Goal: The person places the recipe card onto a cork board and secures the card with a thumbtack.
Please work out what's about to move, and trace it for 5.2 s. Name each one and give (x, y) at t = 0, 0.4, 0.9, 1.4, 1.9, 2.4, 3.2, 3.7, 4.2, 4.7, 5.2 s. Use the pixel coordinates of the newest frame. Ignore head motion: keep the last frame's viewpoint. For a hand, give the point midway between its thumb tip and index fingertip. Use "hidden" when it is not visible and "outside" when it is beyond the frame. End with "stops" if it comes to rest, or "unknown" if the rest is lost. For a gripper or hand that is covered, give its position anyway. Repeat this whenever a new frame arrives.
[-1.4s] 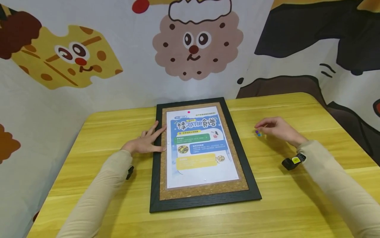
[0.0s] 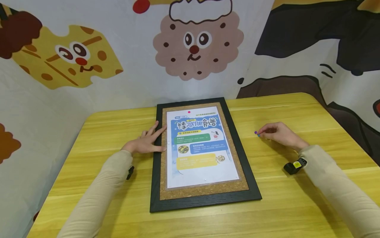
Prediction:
teal thumbtack: (259, 136) (259, 135) (254, 135) (250, 133) (243, 129) (232, 129) (223, 130) stops
right hand: (261, 135) (261, 135) (255, 134) (251, 132) (243, 129) (234, 129) (223, 131) stops

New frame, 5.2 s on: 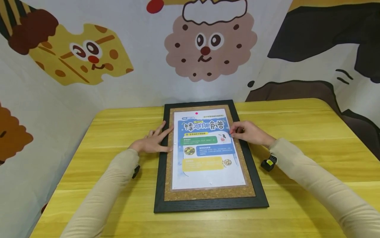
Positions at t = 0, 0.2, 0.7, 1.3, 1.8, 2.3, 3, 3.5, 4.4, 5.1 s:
right hand: (232, 136) (232, 135) (231, 135) (230, 135) (229, 133) (231, 133) (245, 133) (253, 134) (264, 134) (264, 137)

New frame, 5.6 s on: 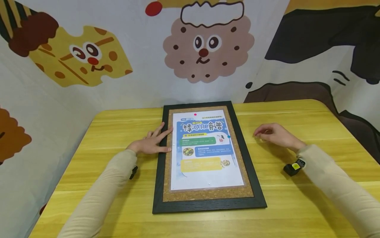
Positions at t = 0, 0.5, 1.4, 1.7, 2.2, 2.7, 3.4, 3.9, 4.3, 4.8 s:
purple thumbtack: (257, 137) (251, 137) (237, 143) (232, 148) (224, 154) (219, 157) (213, 168) (210, 178) (208, 179) (208, 181)
right hand: (258, 135) (251, 138) (238, 146) (233, 150) (226, 157) (220, 160) (213, 172) (210, 182) (208, 185) (208, 186)

